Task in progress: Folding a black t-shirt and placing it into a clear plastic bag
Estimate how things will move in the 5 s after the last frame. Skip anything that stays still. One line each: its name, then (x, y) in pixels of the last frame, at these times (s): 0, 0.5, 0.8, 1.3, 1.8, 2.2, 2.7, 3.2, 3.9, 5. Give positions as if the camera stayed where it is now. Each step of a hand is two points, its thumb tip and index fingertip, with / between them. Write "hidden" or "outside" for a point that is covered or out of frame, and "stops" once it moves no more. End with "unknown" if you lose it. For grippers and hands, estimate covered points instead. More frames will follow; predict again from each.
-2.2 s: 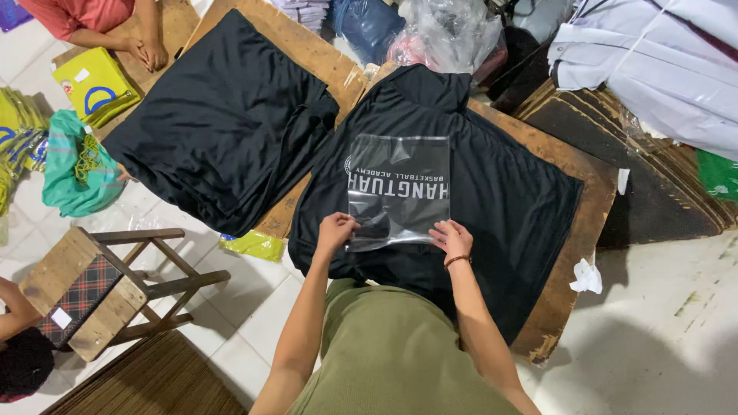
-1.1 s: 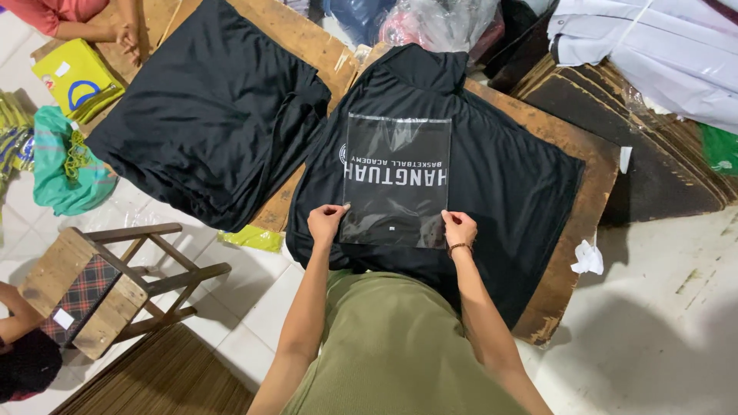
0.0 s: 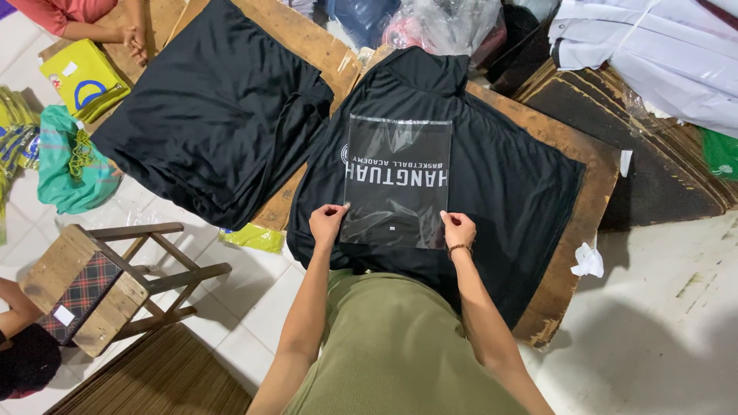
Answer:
clear plastic bag: (397, 181) (397, 184) (389, 181) (260, 119) (247, 111) stops
black t-shirt with white lettering: (397, 193) (397, 193) (397, 193) (397, 193) (397, 193) (397, 193) (389, 187) (387, 188) (459, 207) (392, 188)
left hand: (347, 206)/(342, 210) (349, 203)/(343, 201) (337, 189)/(336, 186) (198, 120)/(198, 119) (195, 131)/(182, 130) (258, 159)/(252, 158) (348, 212)/(333, 212) (357, 214)/(338, 210) (402, 261)/(403, 223) (328, 203)/(320, 205)
right hand: (441, 212)/(447, 213) (435, 215)/(440, 214) (421, 218)/(424, 217) (408, 218)/(415, 215) (417, 224)/(429, 223) (431, 220)/(453, 224) (426, 223)/(439, 226) (425, 229)/(436, 224) (538, 166)/(529, 161) (415, 232)/(429, 237)

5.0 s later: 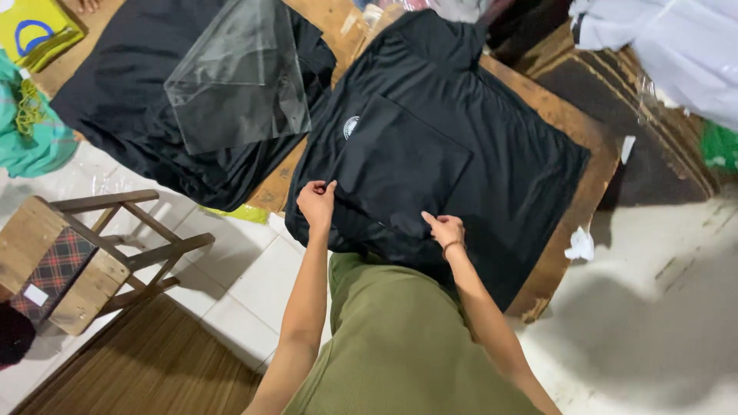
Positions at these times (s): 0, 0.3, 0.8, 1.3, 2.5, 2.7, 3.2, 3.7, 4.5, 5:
black t-shirt with white lettering: (399, 167) (398, 166) (402, 166) (406, 166) (447, 193) (440, 195) (437, 192) (434, 194) (455, 199) (454, 197)
left hand: (333, 183)/(324, 185) (334, 182)/(326, 184) (342, 179)/(336, 179) (355, 184)/(346, 183) (534, 282)/(538, 270) (536, 285)/(538, 272) (531, 295)/(529, 288) (442, 232)/(439, 232) (373, 189)/(365, 193) (379, 192)/(371, 195)
right hand: (422, 215)/(435, 219) (426, 212)/(434, 216) (431, 199)/(440, 196) (350, 130)/(375, 125) (537, 212)/(543, 209) (536, 221)/(540, 219) (536, 214)/(538, 216) (536, 232)/(546, 235) (537, 257)/(552, 263) (531, 219)/(551, 222)

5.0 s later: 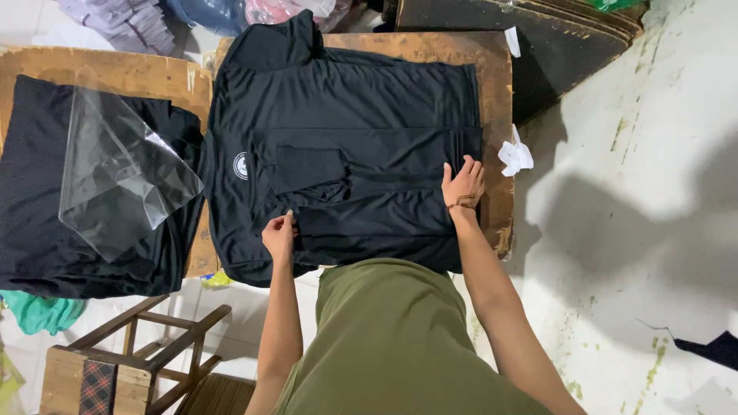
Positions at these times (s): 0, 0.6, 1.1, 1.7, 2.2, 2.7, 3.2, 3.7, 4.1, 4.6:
black t-shirt with white lettering: (364, 182) (375, 184) (378, 183) (380, 182) (382, 180) (378, 170) (378, 173) (376, 177) stops
left hand: (292, 213)/(290, 219) (291, 215)/(289, 220) (293, 213)/(292, 219) (286, 204)/(287, 211) (288, 188)/(286, 194) (280, 191)/(279, 195) (279, 192)/(278, 196) (273, 191)/(257, 200) (313, 138)/(297, 122) (308, 148)/(277, 126)
right hand: (445, 164)/(465, 158) (505, 160)/(510, 162) (475, 214)/(497, 211) (491, 199)/(491, 202) (483, 168)/(484, 176) (491, 167)/(488, 174) (495, 172)/(493, 176) (497, 168)/(516, 172) (424, 144)/(432, 124) (428, 154)/(443, 127)

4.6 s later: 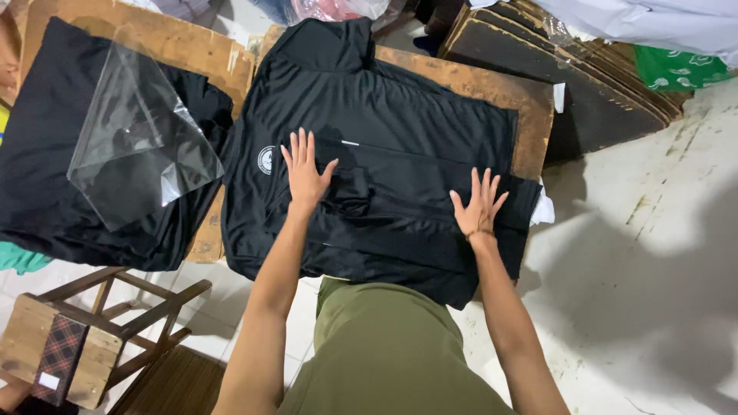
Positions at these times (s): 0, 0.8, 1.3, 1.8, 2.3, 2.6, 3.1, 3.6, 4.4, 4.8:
black t-shirt with white lettering: (400, 204) (393, 204) (388, 205) (390, 210) (388, 212) (383, 217) (382, 217) (378, 219) (379, 207) (380, 205)
left hand: (336, 161)/(311, 132) (297, 197)/(291, 198) (295, 210)/(293, 213) (330, 206)/(328, 206) (325, 225)/(327, 226) (319, 234)/(322, 237) (314, 236)/(311, 223) (307, 232)/(301, 223) (308, 241)/(281, 223) (308, 237)/(273, 223)
right hand: (453, 193)/(475, 169) (357, 203)/(364, 200) (340, 231)/(340, 228) (334, 242)/(334, 235) (330, 230)/(318, 214) (326, 225)/(296, 224) (321, 229)/(312, 226) (318, 225)/(314, 218) (319, 184)/(329, 171) (325, 182)/(331, 169)

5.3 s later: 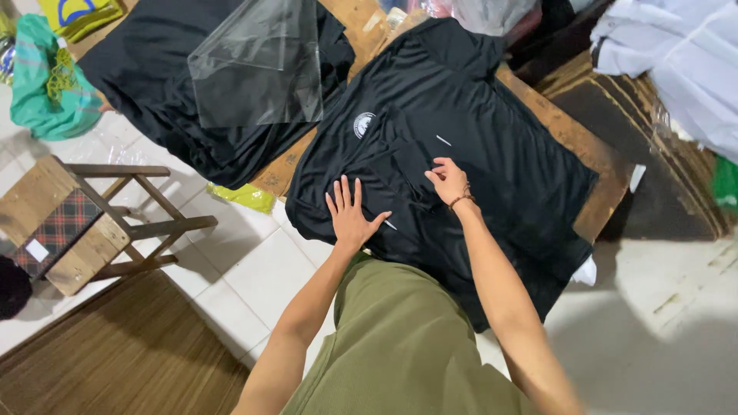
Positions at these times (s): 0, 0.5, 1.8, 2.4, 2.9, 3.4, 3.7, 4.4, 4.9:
left hand: (390, 214)/(357, 178) (438, 225)/(439, 214) (476, 267)/(484, 232) (468, 265)/(479, 234) (439, 209)/(436, 178) (445, 174)/(438, 147) (450, 200)/(434, 149) (460, 221)/(452, 185) (520, 320)/(535, 304)
right hand: (427, 173)/(435, 161) (517, 262)/(520, 255) (528, 280)/(554, 277) (540, 291)/(565, 293) (528, 281)/(551, 286) (527, 280)/(549, 285) (527, 278)/(550, 283) (526, 284)/(548, 286) (533, 307)/(542, 313)

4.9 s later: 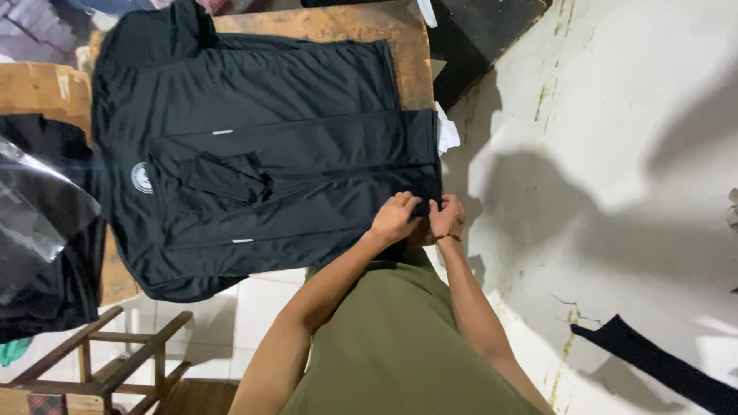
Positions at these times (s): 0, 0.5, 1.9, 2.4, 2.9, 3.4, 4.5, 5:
black t-shirt with white lettering: (300, 179) (298, 178) (283, 186) (285, 183) (282, 187) (286, 185) (271, 181) (230, 183)
left hand: (421, 222)/(420, 200) (436, 207)/(432, 193) (392, 184)/(380, 172) (371, 206)/(368, 210) (410, 208)/(406, 208) (420, 200)/(409, 198) (288, 217)/(279, 214) (216, 231)/(205, 235)
right hand: (430, 200)/(443, 198) (449, 190)/(441, 195) (389, 180)/(390, 156) (401, 185)/(399, 164) (400, 158)/(400, 141) (400, 125)/(412, 118) (264, 125)/(257, 118) (188, 137)/(185, 126)

